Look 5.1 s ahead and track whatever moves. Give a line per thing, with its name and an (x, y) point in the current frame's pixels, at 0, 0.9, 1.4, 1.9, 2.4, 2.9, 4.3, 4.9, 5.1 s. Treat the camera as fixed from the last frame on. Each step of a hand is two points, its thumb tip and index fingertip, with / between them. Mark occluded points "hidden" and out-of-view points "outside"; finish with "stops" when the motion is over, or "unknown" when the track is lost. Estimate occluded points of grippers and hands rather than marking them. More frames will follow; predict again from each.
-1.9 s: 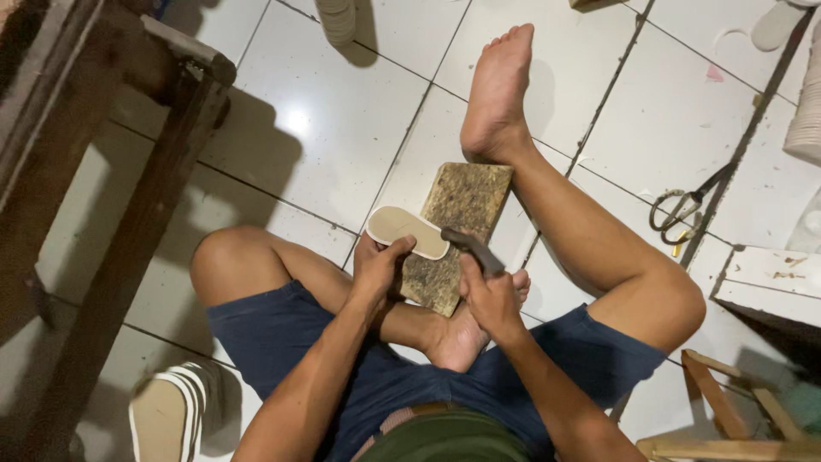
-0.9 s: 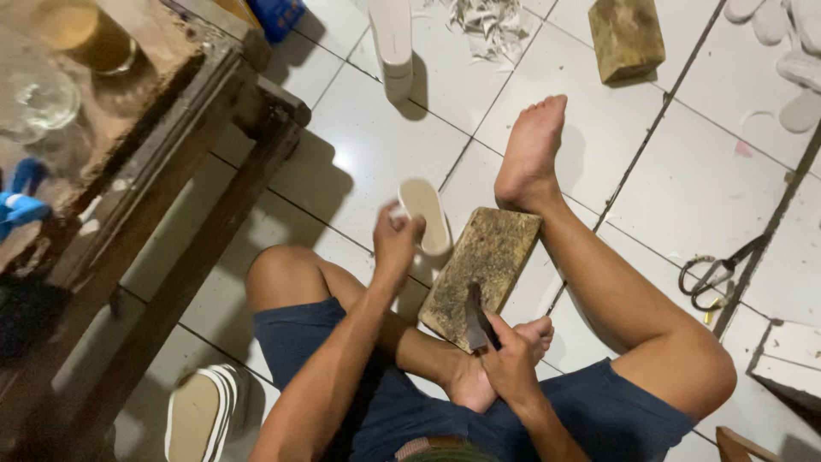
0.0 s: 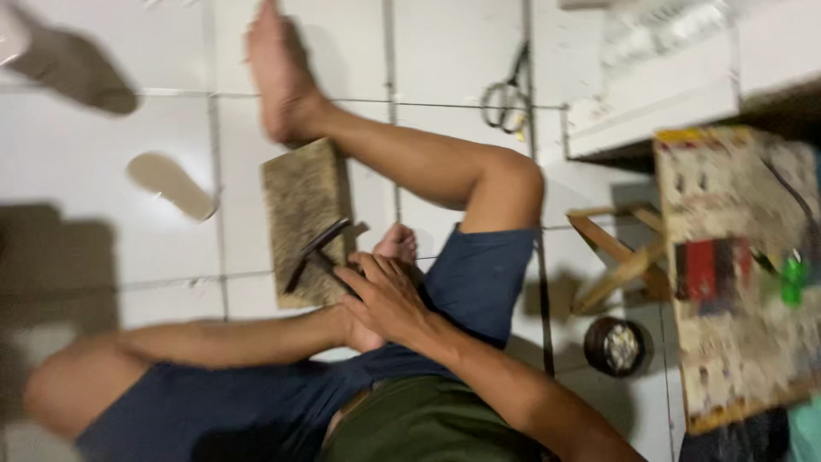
left hand: (398, 253)/(401, 256) (405, 229)/(410, 242) (401, 225)/(410, 239) (385, 238)/(397, 252) (394, 227)/(408, 241) (392, 222)/(408, 235) (407, 239)/(410, 244) (404, 235)/(418, 245) (413, 228)/(420, 242)
right hand: (344, 296)/(338, 269) (624, 354)/(629, 360) (500, 168)/(494, 161) outside outside outside outside outside/(268, 6) (281, 5)/(288, 20)

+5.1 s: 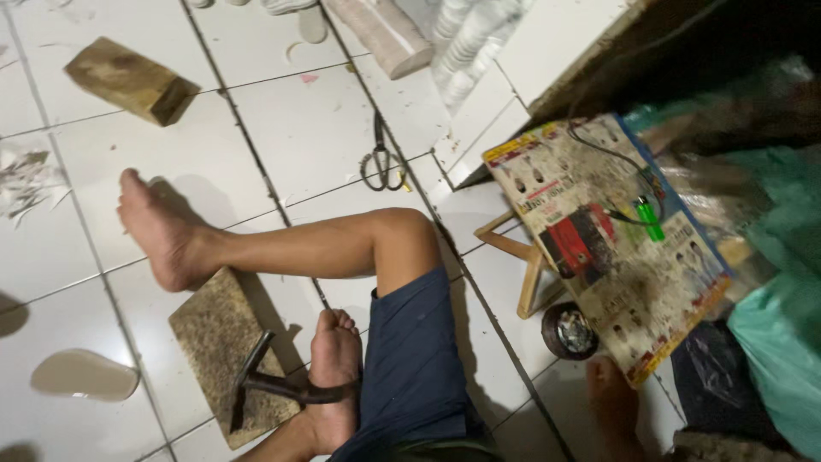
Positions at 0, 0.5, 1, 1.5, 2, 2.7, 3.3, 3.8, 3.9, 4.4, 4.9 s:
dark metal hammer: (277, 386) (277, 386) (277, 386) (282, 369) (229, 334) (232, 324) (294, 295) (227, 328) (198, 326) (176, 341) (198, 353)
beige sandal sole with white rim: outside outside outside outside outside outside (202, 383) (212, 387) (212, 386) (209, 387) (228, 380)
left hand: (333, 311)/(344, 321) (328, 314)/(345, 321) (169, 417)/(159, 411) outside outside outside (219, 376)/(186, 354) (210, 394)/(205, 368) (204, 390)/(202, 372) (201, 378)/(204, 373) (214, 381)/(212, 382)
right hand: (107, 193)/(118, 201) (113, 159)/(127, 169) (58, 165)/(39, 160) (293, 352)/(263, 369) (233, 350)/(222, 347) (227, 344)/(214, 342) (273, 332)/(267, 316) (242, 355)/(265, 333) (216, 345)/(236, 323) (217, 351)/(230, 333) (228, 362)/(240, 345)

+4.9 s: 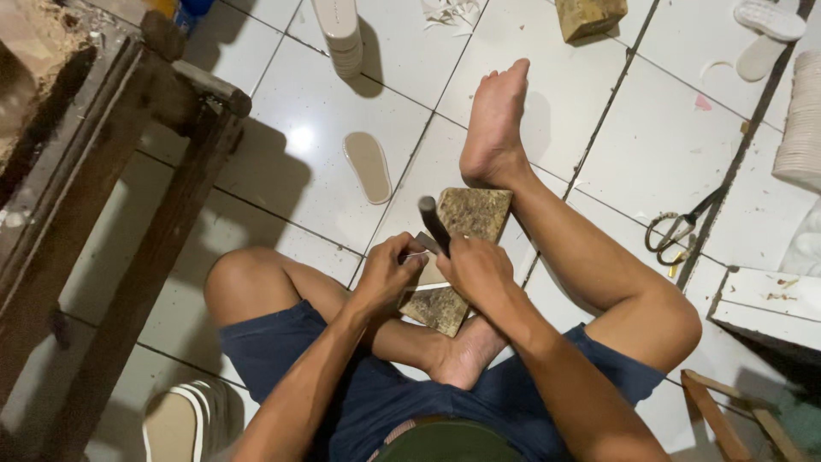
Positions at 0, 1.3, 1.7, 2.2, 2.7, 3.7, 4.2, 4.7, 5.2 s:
dark metal hammer: (439, 234) (450, 244) (453, 246) (458, 251) (459, 235) (451, 243) (454, 244) (454, 235) (455, 226)
beige sandal sole with white rim: (434, 271) (436, 268) (432, 270) (436, 275) (443, 284) (432, 291) (427, 291) (424, 290) (414, 286)
right hand: (443, 258)/(458, 255) (444, 263)/(460, 266) (444, 265)/(463, 266) (447, 268)/(468, 271) (452, 261)/(472, 259) (445, 264)/(464, 264) (447, 264)/(466, 266) (450, 259)/(464, 254) (447, 252)/(463, 252)

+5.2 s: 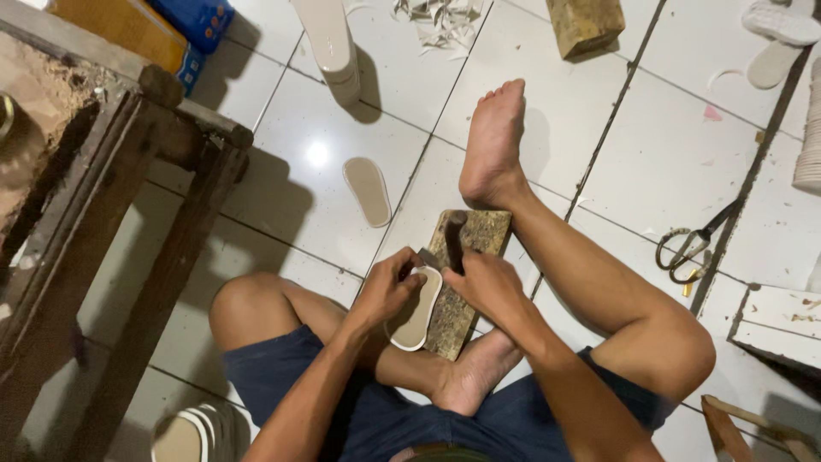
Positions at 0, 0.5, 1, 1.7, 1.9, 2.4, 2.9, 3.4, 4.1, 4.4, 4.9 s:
dark metal hammer: (454, 248) (451, 249) (451, 257) (447, 244) (454, 270) (456, 268) (452, 255) (480, 233) (455, 253) (449, 258) (454, 263)
beige sandal sole with white rim: (414, 308) (412, 307) (411, 306) (420, 296) (418, 300) (420, 300) (424, 298) (428, 284) (423, 292) stops
right hand: (448, 273)/(466, 273) (445, 276)/(462, 273) (445, 278)/(464, 274) (444, 267)/(462, 257) (451, 285)/(465, 274) (455, 287)/(470, 274) (454, 282)/(472, 277) (466, 254)/(488, 260) (453, 271)/(464, 263) (447, 275)/(466, 265) (452, 282)/(467, 269)

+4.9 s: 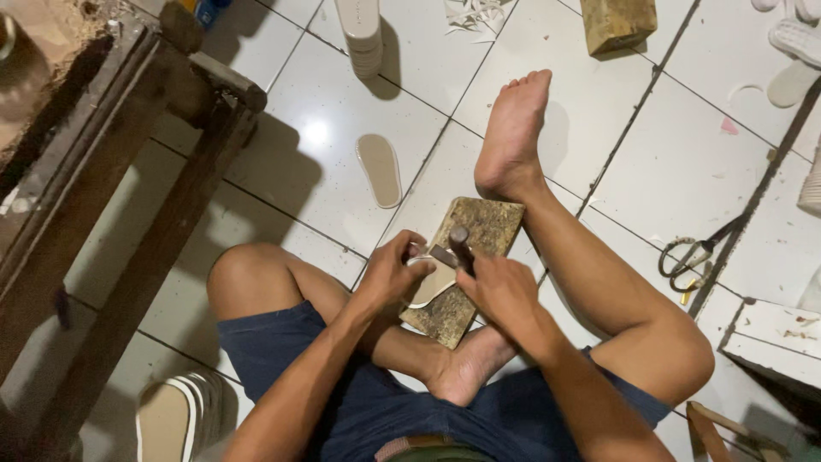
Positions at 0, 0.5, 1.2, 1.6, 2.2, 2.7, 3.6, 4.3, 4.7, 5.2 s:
dark metal hammer: (462, 252) (465, 240) (464, 254) (462, 251) (466, 232) (460, 228) (459, 226) (460, 235) stops
beige sandal sole with white rim: (430, 280) (433, 279) (436, 277) (437, 278) (449, 282) (451, 285) (450, 288) (440, 296) (438, 297) (429, 294)

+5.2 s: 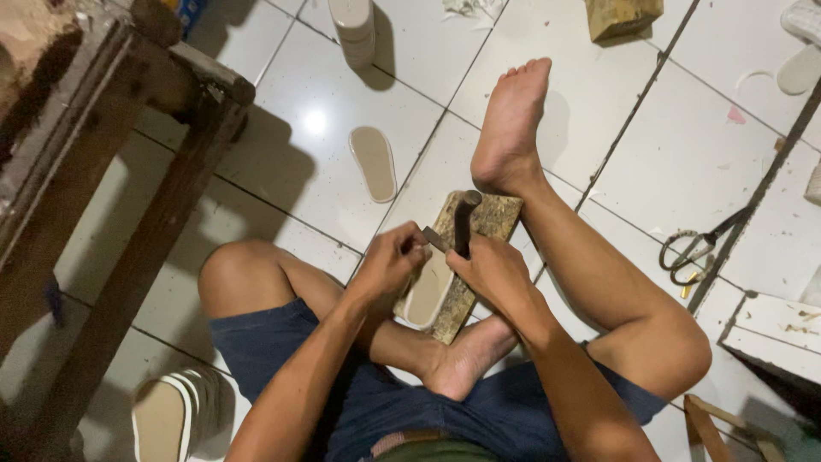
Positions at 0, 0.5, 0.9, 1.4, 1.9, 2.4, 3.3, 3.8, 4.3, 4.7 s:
dark metal hammer: (462, 230) (466, 233) (461, 236) (461, 240) (463, 236) (458, 230) (487, 331) (486, 265) (482, 265) (476, 317)
beige sandal sole with white rim: (426, 287) (419, 285) (419, 282) (421, 275) (425, 272) stops
left hand: (426, 255)/(421, 252) (428, 251)/(422, 248) (428, 252)/(420, 251) (428, 253)/(423, 247) (428, 260)/(419, 252) (425, 265)/(420, 252) (427, 280)/(423, 253) (426, 272)/(425, 249) stops
right hand: (452, 256)/(466, 257) (455, 256)/(471, 257) (453, 258)/(469, 256) (457, 259)/(476, 259) (459, 259)/(477, 256) (455, 257)/(474, 250) (498, 309)/(487, 281) (481, 272)/(474, 284) (473, 268)/(471, 280) (465, 318)/(466, 314)

